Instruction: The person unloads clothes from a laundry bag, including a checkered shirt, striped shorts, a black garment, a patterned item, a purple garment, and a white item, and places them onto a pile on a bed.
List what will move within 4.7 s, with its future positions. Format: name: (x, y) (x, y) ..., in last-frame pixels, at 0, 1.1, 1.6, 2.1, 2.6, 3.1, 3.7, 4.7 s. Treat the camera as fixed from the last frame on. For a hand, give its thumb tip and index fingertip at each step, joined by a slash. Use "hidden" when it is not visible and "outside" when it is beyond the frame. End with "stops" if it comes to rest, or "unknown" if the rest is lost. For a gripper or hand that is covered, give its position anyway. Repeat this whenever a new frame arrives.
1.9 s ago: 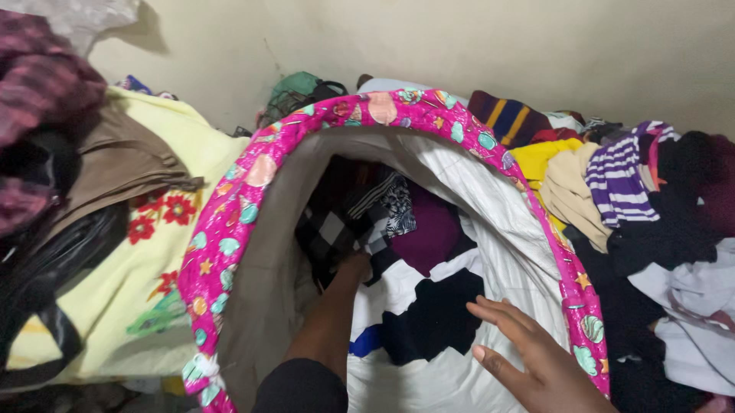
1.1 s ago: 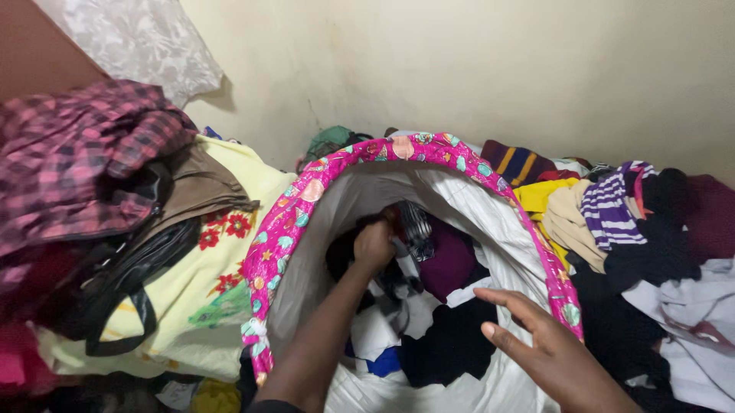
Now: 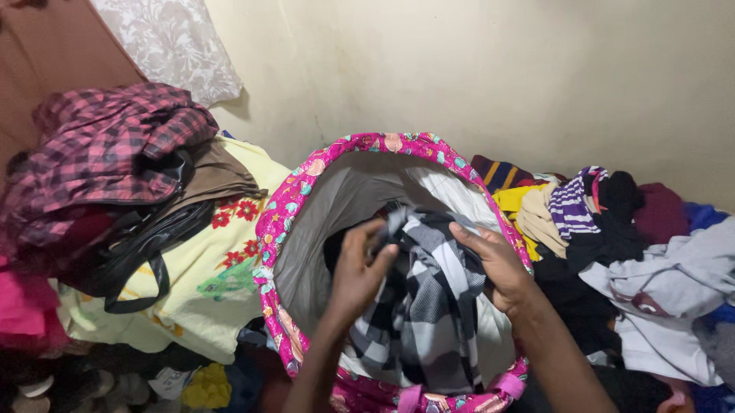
black, gray and white checkered shirt: (423, 293) (419, 285) (418, 291) (425, 292) (413, 303) (440, 295) (442, 261) (429, 268)
left hand: (392, 248)/(380, 226) (344, 228)/(360, 233) (348, 218)/(359, 227) (432, 300)/(421, 268) (405, 249)/(411, 258) (429, 267)/(401, 233) (339, 237)/(345, 235) (391, 252)/(395, 223)
right hand: (459, 230)/(442, 231) (477, 241)/(456, 242) (473, 248)/(458, 237) (452, 250)/(441, 240) (429, 290)/(428, 244) (440, 245)/(431, 243) (532, 202)/(520, 190) (478, 225)/(472, 209)

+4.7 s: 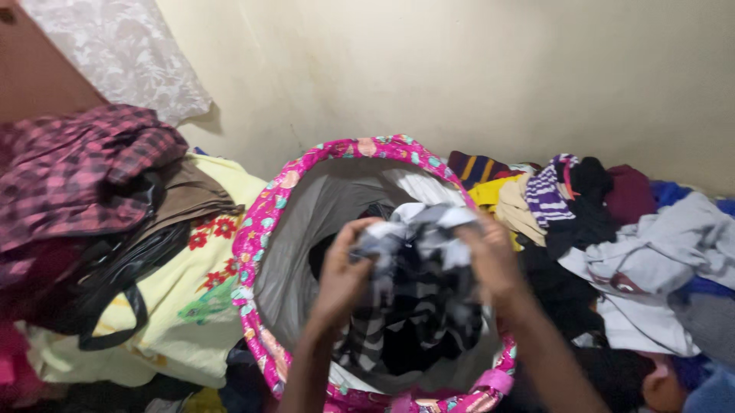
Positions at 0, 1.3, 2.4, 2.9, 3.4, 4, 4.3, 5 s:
black, gray and white checkered shirt: (413, 275) (389, 290) (626, 265) (698, 242) (605, 243) (626, 232) (640, 229) (640, 229)
left hand: (374, 262)/(376, 233) (363, 292)/(370, 260) outside (656, 372)/(669, 371) (509, 302)/(514, 298) (411, 286)/(414, 283) (366, 283)/(361, 283) (337, 287)/(333, 276)
right hand: (457, 228)/(451, 212) (435, 235)/(400, 244) (714, 273)/(694, 268) outside (594, 260)/(623, 245) (611, 251)/(635, 236) (564, 246)/(559, 230) (384, 257)/(383, 236)

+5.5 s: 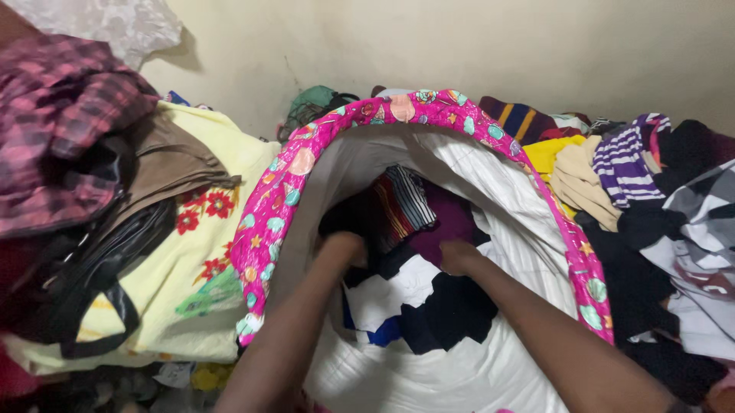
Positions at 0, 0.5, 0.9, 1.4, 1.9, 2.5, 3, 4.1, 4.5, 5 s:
multicolored striped shorts: (397, 206) (397, 206) (390, 206) (440, 281) (460, 349) (508, 340) (483, 355) (457, 342) (495, 302) (484, 306)
left hand: (369, 257)/(357, 246) (348, 246)/(332, 235) (356, 250)/(340, 234) (432, 269)/(429, 264) (414, 314)/(429, 300) (456, 331)/(440, 306) (502, 366)/(496, 367) (426, 301)/(445, 295) (504, 356)/(479, 294) (469, 353)/(440, 347)
right hand: (443, 260)/(444, 249) (414, 232)/(416, 224) (408, 216)/(406, 218) (465, 259)/(455, 249) (527, 320)/(509, 296) (550, 288)/(525, 274) (507, 357)/(498, 278) (490, 389)/(488, 334) (476, 320)/(459, 313) (557, 306)/(508, 286)

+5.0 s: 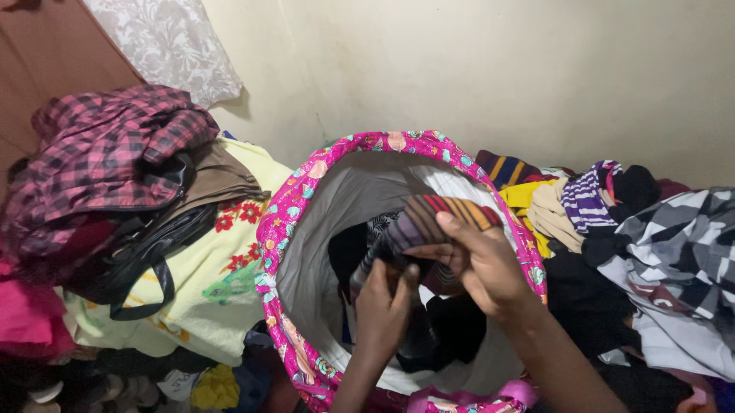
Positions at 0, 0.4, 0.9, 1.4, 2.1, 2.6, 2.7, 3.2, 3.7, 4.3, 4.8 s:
multicolored striped shorts: (423, 241) (431, 245) (431, 297) (433, 309) (456, 283) (421, 296) (425, 290) (435, 270) (440, 264) (444, 279) (427, 274)
left hand: (413, 273)/(397, 275) (365, 260)/(371, 253) (407, 272)/(403, 235) (392, 252)/(395, 254) (392, 270)/(404, 258) (414, 268)/(414, 251) (400, 276)/(401, 257) (319, 239)/(324, 230) (325, 231)/(330, 220) (372, 245)/(393, 227) (414, 250)/(428, 232)
right hand: (448, 217)/(425, 211) (488, 207)/(460, 193) (451, 250)/(435, 250) (448, 255)/(439, 261) (497, 224)/(485, 221) (460, 270)/(432, 245) (474, 251)/(447, 234) (548, 223)/(537, 202) (565, 220)/(553, 209) (522, 232)/(510, 231) (407, 303)/(416, 254)

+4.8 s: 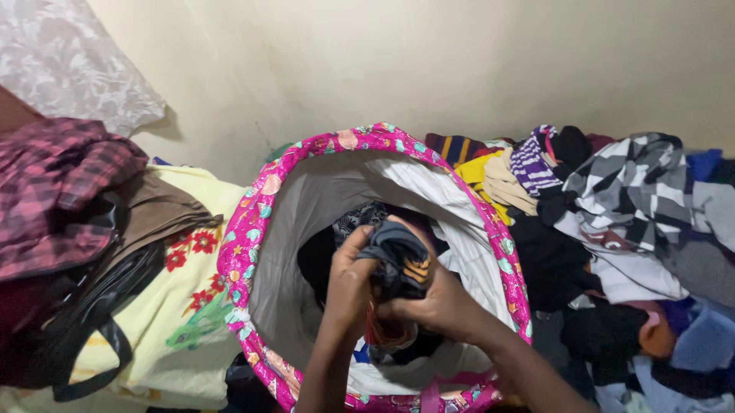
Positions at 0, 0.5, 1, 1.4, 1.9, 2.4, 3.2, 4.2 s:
multicolored striped shorts: (397, 275) (346, 304) (355, 265) (394, 256) (443, 285) (388, 276) (544, 217) (553, 232)
left hand: (380, 253)/(390, 233) (299, 268)/(345, 255) (322, 265)/(315, 244) (316, 253)/(310, 223) (457, 325)/(416, 229) (379, 291)/(370, 254) (527, 284)/(497, 224) (543, 317)/(519, 266)
right hand: (382, 310)/(383, 257) (366, 350)/(360, 315) (421, 273)/(416, 265) (472, 259)/(465, 244) (446, 282)/(446, 254) (442, 323)/(436, 278) (549, 247)/(532, 242) (536, 246)/(535, 219)

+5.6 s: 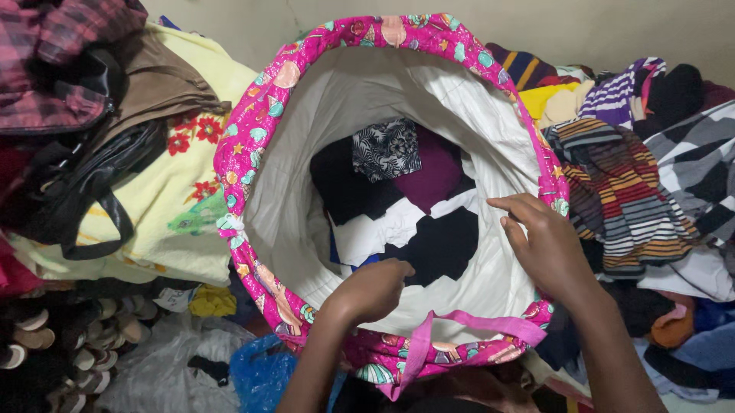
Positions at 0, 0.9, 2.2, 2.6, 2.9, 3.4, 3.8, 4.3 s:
black garment: (439, 245) (441, 249) (428, 228) (453, 233) (457, 235) (453, 245) (425, 250) (452, 224)
left hand: (393, 284)/(408, 270) (400, 225)/(408, 218) (413, 228)/(391, 179) (431, 227)/(415, 202) (409, 176)/(411, 171) (403, 167)/(448, 188) (392, 208)/(397, 187) (404, 261)/(437, 211)
right hand: (505, 222)/(492, 202) (434, 254)/(430, 247) (460, 197)/(454, 194) (514, 189)/(500, 189) (537, 180)/(513, 159) (544, 156)/(513, 142) (430, 335)/(414, 326) (508, 179)/(459, 179)

